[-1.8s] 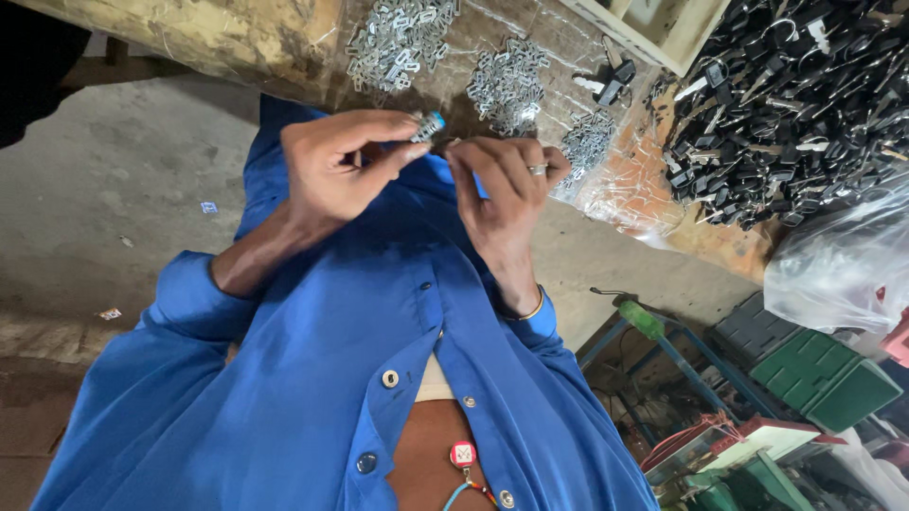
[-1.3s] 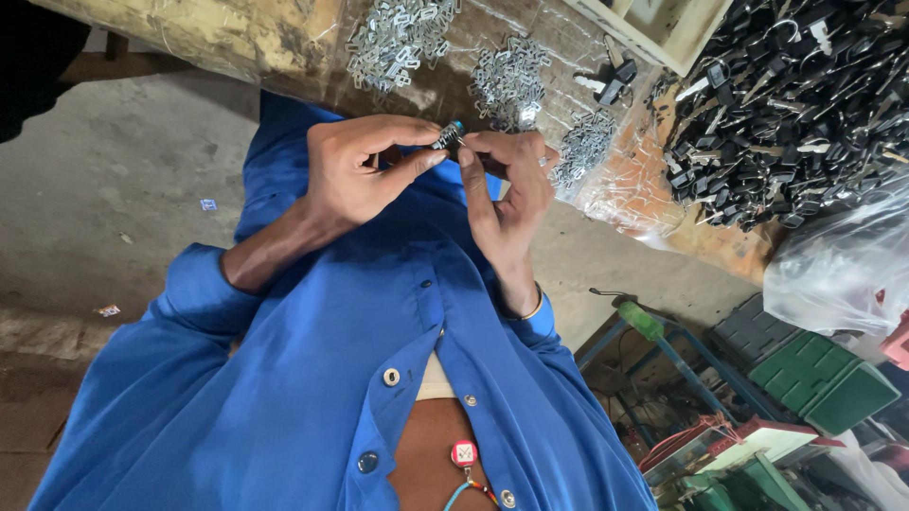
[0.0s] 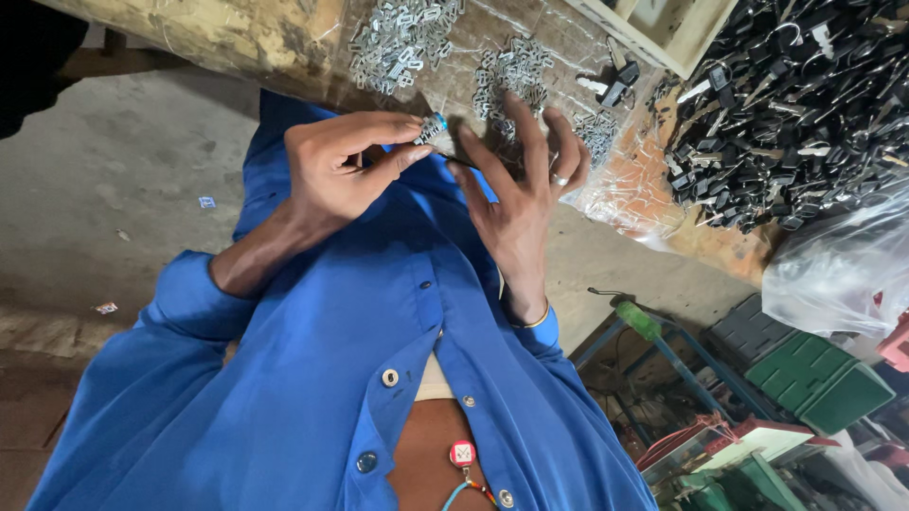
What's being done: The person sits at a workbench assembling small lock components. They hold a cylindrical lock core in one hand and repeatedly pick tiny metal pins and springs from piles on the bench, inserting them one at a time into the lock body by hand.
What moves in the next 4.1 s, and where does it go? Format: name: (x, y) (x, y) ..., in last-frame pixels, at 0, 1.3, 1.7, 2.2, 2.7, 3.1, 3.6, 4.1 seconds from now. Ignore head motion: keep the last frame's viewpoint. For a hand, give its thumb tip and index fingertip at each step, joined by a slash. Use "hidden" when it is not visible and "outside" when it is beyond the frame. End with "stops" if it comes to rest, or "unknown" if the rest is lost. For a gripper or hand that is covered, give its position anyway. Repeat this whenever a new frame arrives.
lock core with blue end: (430, 128) (443, 134) (442, 138) (445, 132) (451, 138) (478, 176) (487, 162) (485, 151)
black-headed key set: (615, 84) (615, 84) (615, 84) (615, 84) (615, 84) (615, 84) (638, 97) (545, 160)
left hand: (418, 149)/(411, 126) (433, 153)/(427, 131) (431, 154)/(427, 134) (435, 152)/(428, 129) (428, 157)/(437, 142) (454, 185)/(467, 168) (483, 178)/(488, 150) (484, 164)/(488, 136)
right hand: (451, 166)/(467, 137) (452, 151)/(462, 142) (451, 161)/(466, 136) (460, 165)/(469, 159) (454, 160)/(476, 138) (458, 194)/(483, 165) (621, 109)/(653, 99) (536, 168)/(553, 143)

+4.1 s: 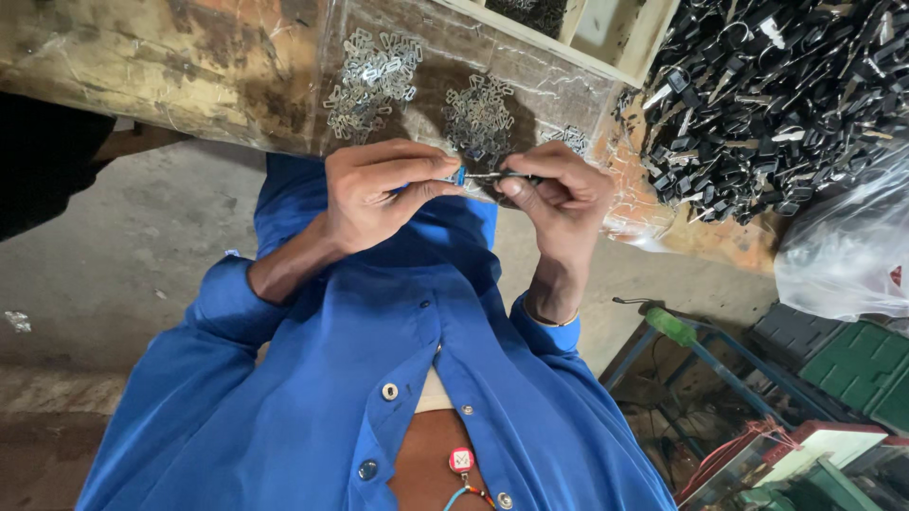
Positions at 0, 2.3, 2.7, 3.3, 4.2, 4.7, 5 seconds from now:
black-headed key set: hidden hidden (719, 135) (705, 119) (583, 76) (573, 82) (573, 82)
right hand: (504, 185)/(515, 161) (685, 82)/(712, 49) (706, 108)/(716, 108) (727, 124)/(734, 134) (584, 90)/(601, 74) outside outside

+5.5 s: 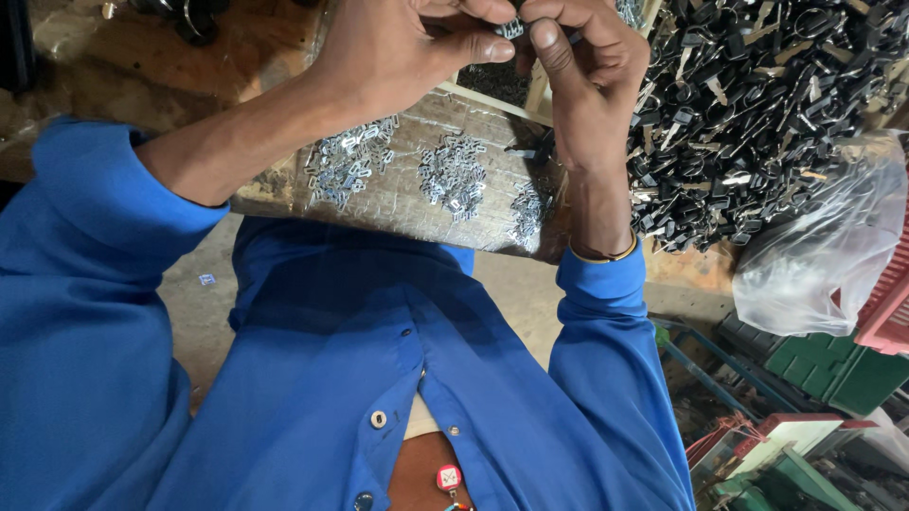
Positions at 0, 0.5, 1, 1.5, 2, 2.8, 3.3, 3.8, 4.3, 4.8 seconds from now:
lock core with blue end: (511, 28) (503, 30) (511, 26) (510, 22) (505, 29) (511, 35) (502, 42) stops
left hand: (503, 52)/(511, 14) (498, 46)/(508, 10) (502, 52)/(501, 19) (499, 44)/(506, 5) (498, 52)/(504, 18) stops
right hand: (538, 31)/(531, 18) (528, 30)/(521, 17) (520, 45)/(532, 14) (535, 25)/(555, 23) (527, 30)/(534, 23) (547, 31)/(560, 24) (519, 50)/(515, 31) (511, 50)/(527, 29) (504, 48)/(519, 37) (524, 45)/(534, 34)

